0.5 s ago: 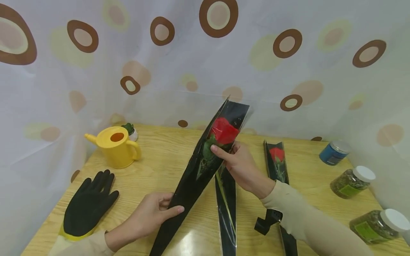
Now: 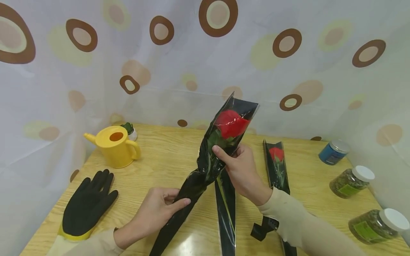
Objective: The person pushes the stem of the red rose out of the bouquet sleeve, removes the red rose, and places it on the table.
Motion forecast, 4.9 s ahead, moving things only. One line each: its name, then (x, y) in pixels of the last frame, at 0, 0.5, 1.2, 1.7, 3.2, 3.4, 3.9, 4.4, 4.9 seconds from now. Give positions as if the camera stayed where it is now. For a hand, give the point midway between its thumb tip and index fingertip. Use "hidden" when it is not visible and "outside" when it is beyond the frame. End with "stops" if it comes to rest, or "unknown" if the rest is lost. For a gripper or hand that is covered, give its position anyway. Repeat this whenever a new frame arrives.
black plastic bouquet sleeve: (199, 179) (201, 175) (206, 169) (208, 162) (208, 160) (204, 164) (204, 171) (197, 179) (203, 179)
red rose: (213, 153) (215, 149) (217, 137) (226, 129) (244, 91) (235, 90) (246, 104) (234, 98) (252, 89)
left hand: (191, 202) (201, 192) (198, 203) (196, 203) (204, 194) (204, 193) (192, 201) (204, 194) (192, 210)
right hand: (219, 142) (209, 157) (215, 145) (226, 130) (216, 140) (215, 143) (228, 135) (208, 155) (223, 148)

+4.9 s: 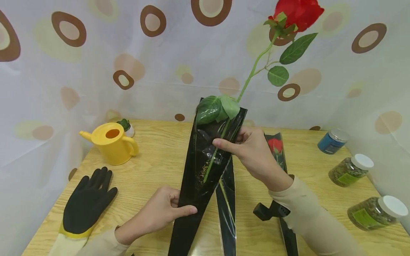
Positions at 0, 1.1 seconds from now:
black plastic bouquet sleeve: (201, 174) (189, 184)
red rose: (249, 81) (269, 86)
left hand: (191, 205) (196, 187)
right hand: (220, 143) (266, 91)

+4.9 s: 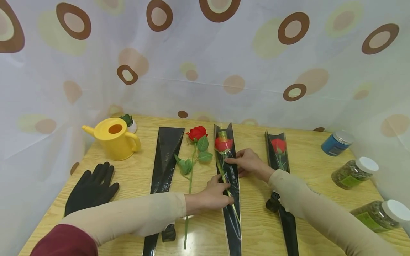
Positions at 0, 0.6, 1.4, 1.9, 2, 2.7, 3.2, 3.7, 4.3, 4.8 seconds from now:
black bouquet sleeve with gold print: (230, 183) (230, 175) (257, 146) (265, 143) (264, 144) (252, 148) (262, 142) (261, 141) (254, 156) (241, 162)
short-stemmed red rose: (225, 156) (235, 143) (271, 121) (286, 117) (285, 118) (280, 112) (298, 99) (291, 99) (295, 120) (292, 117)
left hand: (236, 190) (231, 178) (235, 178) (242, 174) (243, 175) (245, 167) (240, 178) (238, 174) (232, 178) (236, 173)
right hand: (233, 160) (240, 146) (270, 118) (277, 117) (274, 119) (253, 140) (272, 126) (269, 118) (280, 114) (259, 127)

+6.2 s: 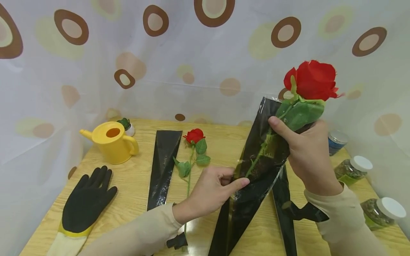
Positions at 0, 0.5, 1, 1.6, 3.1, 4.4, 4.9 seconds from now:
black bouquet sleeve with gold print: (251, 179) (243, 181) (246, 183) (255, 181) (234, 174) (222, 188) (222, 190)
short-stemmed red rose: hidden (272, 107) (279, 102) (278, 95) (320, 105) (241, 178) (240, 177)
left hand: (240, 183) (249, 173) (250, 172) (245, 187) (233, 147) (223, 158) (223, 165)
right hand: (280, 111) (260, 126) (256, 132) (265, 130) (316, 102) (246, 173) (249, 171)

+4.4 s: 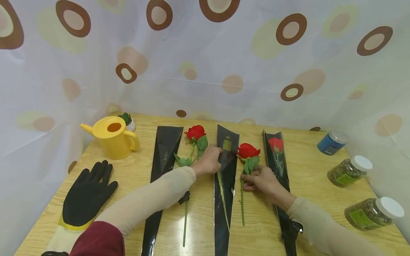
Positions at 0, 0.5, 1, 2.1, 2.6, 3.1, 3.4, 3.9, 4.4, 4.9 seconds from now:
black bouquet sleeve with gold print: (224, 185) (225, 186) (237, 157) stops
short-stemmed red rose: (244, 175) (243, 175) (250, 169) stops
black plastic bouquet sleeve: (283, 181) (283, 181) (283, 181) (285, 192) (296, 171) (326, 149) (338, 142) (334, 140) (342, 138) (365, 133)
red rose: (278, 161) (278, 161) (278, 161) (282, 163) (310, 141) (336, 136) (345, 128) (347, 119) (371, 114) (398, 105)
left hand: (224, 156) (223, 162) (243, 158) (280, 194) (277, 185) (257, 183) (256, 181) (273, 170) (272, 179) (255, 193)
right hand: (246, 171) (250, 169) (271, 155) (279, 169) (298, 146) (326, 130) (325, 129) (300, 154) (311, 154) (330, 130)

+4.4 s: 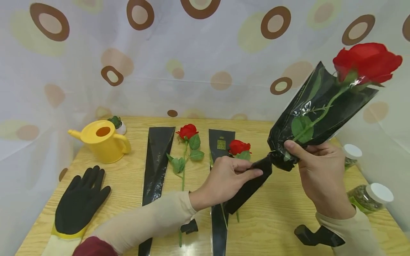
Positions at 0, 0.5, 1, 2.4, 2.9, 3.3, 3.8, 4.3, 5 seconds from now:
black plastic bouquet sleeve: (287, 142) (303, 138) (301, 134) (273, 141) (292, 138) (277, 138) (285, 165) (282, 176) (281, 178)
red rose: (324, 114) (344, 105) (342, 97) (319, 87) (355, 77) (329, 81) (329, 102) (322, 107) (314, 105)
left hand: (262, 174) (246, 189) (250, 183) (267, 167) (247, 190) (259, 172) (258, 192) (263, 200) (262, 196)
right hand: (298, 148) (316, 123) (325, 113) (278, 134) (307, 118) (289, 128) (324, 110) (304, 130) (303, 142)

